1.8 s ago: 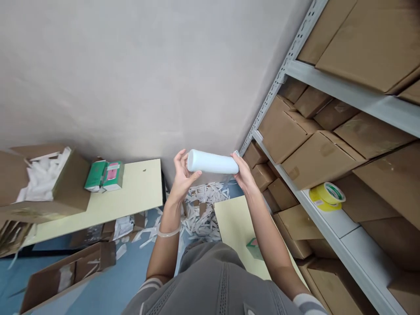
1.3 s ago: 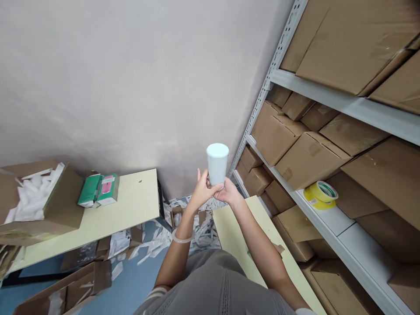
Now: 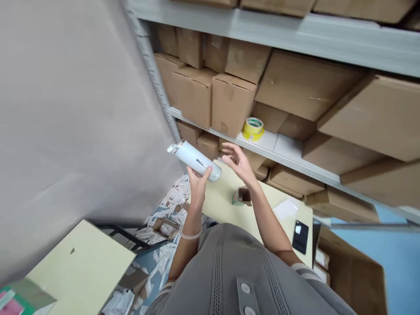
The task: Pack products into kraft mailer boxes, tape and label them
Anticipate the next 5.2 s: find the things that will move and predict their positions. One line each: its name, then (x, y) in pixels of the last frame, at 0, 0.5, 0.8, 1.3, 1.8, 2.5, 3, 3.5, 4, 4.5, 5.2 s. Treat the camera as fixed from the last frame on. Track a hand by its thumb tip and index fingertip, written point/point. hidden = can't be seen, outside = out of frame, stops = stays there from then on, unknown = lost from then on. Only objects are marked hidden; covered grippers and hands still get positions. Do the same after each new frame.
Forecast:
pale blue bottle: (196, 160) (266, 189) (265, 189) (253, 189) (253, 192) (246, 195) (247, 196) hidden hidden hidden hidden
left hand: (211, 168)/(198, 159) (262, 201)/(266, 181) (263, 201)/(265, 183) (251, 204)/(249, 183) (246, 205)/(244, 190) (244, 204)/(243, 190) (246, 204)/(242, 194) (247, 203)/(247, 198) (246, 202)/(247, 188) (248, 202)/(251, 197) (245, 201)/(240, 190)
right hand: (224, 160)/(223, 147) (279, 191)/(276, 171) (266, 198)/(267, 180) (254, 193)/(257, 181) (253, 192)/(258, 184) (248, 199)/(250, 193) (254, 207)/(250, 196) (250, 203)/(251, 195) (250, 201)/(252, 194) stops

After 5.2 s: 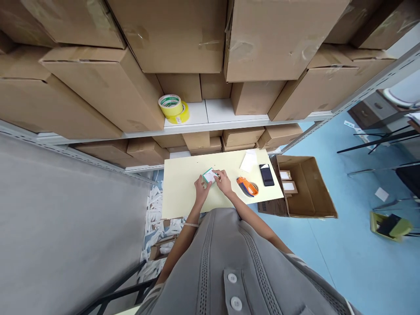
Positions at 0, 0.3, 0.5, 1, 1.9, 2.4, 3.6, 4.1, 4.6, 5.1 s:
green and white product box: (209, 177) (210, 177) (209, 177) (212, 186) (210, 183) (213, 177) (217, 179) (211, 180) (204, 181) (202, 184)
left hand: (211, 181)/(202, 174) (211, 180)/(204, 176) (213, 179)/(204, 177) (204, 182)/(213, 187) (205, 180)/(211, 180) (208, 176)/(214, 176) (206, 180)/(217, 184) unknown
right hand: (216, 177)/(212, 172) (216, 177)/(212, 173) (216, 177)/(213, 173) (216, 184)/(212, 175) (214, 180)/(208, 178) (215, 173)/(211, 169) (212, 162)/(211, 169) unknown

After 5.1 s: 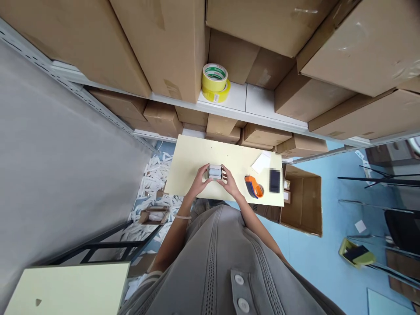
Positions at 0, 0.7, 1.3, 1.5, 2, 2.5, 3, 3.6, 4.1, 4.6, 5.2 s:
left hand: (212, 179)/(209, 165) (213, 170)/(211, 167) (214, 166)/(212, 164) (215, 165)/(213, 163) (215, 164)/(213, 163) (213, 164)/(210, 162) (142, 222)/(137, 212) outside unknown
right hand: (217, 180)/(221, 165) (219, 175)/(223, 164) (219, 167)/(219, 164) (218, 166)/(218, 163) (219, 165)/(218, 163) (221, 166)/(222, 164) (251, 192)/(248, 182) (199, 283)/(192, 262) outside outside outside

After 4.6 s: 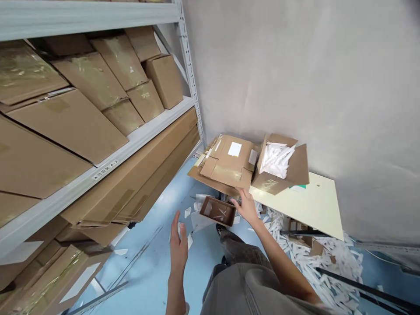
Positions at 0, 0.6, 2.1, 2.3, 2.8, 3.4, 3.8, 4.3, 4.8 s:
kraft mailer box with white labels: (231, 161) (229, 159) outside outside hidden hidden hidden hidden hidden
left hand: (183, 226)/(179, 213) (182, 187)/(183, 184) (312, 275)/(314, 256) outside/(349, 287) outside outside outside outside outside
right hand: (235, 200)/(235, 189) (219, 178)/(219, 164) outside unknown

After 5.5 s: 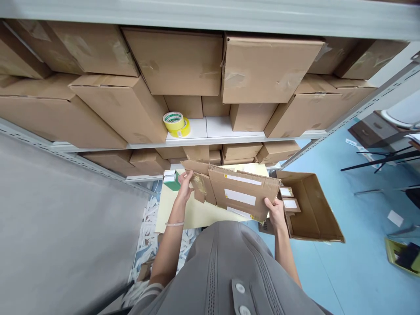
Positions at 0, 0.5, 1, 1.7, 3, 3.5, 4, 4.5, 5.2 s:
kraft mailer box with white labels: (231, 191) (217, 191) (214, 194) (215, 193) (216, 197) stops
left hand: (192, 170)/(188, 172) (185, 181)/(182, 181) (201, 186)/(203, 185) (201, 184)/(202, 189) (194, 185)/(195, 190) (194, 187)/(196, 183) (199, 190)/(200, 192) (202, 193)/(199, 197) (199, 192)/(195, 193)
right hand: (264, 199)/(262, 200) (244, 197)/(243, 187) (234, 202)/(239, 184) (237, 195)/(236, 183) (241, 202)/(244, 203) (240, 195)/(241, 187) (239, 196)/(242, 183) (239, 195)/(238, 186) (239, 196)/(239, 187)

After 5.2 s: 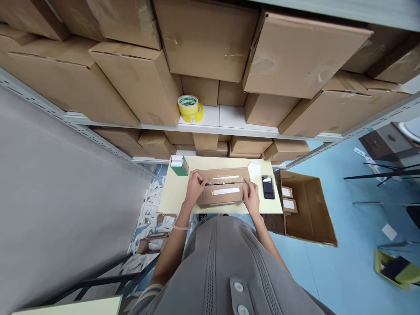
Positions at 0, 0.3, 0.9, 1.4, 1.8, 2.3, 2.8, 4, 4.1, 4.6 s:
kraft mailer box with white labels: (222, 186) (218, 186) (216, 185) (218, 185) (208, 184) (216, 186) stops
orange and blue tape dispenser: (252, 197) (252, 197) (250, 196) (251, 191) (256, 178) (240, 166) (238, 166) (230, 177) (229, 177) (219, 181)
left hand: (206, 179)/(202, 180) (222, 184)/(223, 174) (234, 197)/(229, 178) (235, 201)/(232, 180) (221, 193)/(218, 177) (229, 197)/(228, 180) (229, 198)/(228, 180) (216, 172)/(214, 176) (206, 172)/(204, 176) (192, 180)/(191, 186)
right hand: (245, 188)/(245, 180) (239, 188)/(240, 179) (253, 201)/(253, 198) (249, 197)/(250, 195) (256, 185)/(255, 188) (240, 168)/(242, 172) (241, 166)/(244, 172) (235, 167)/(245, 175) (234, 167)/(244, 175) (225, 170)/(234, 179)

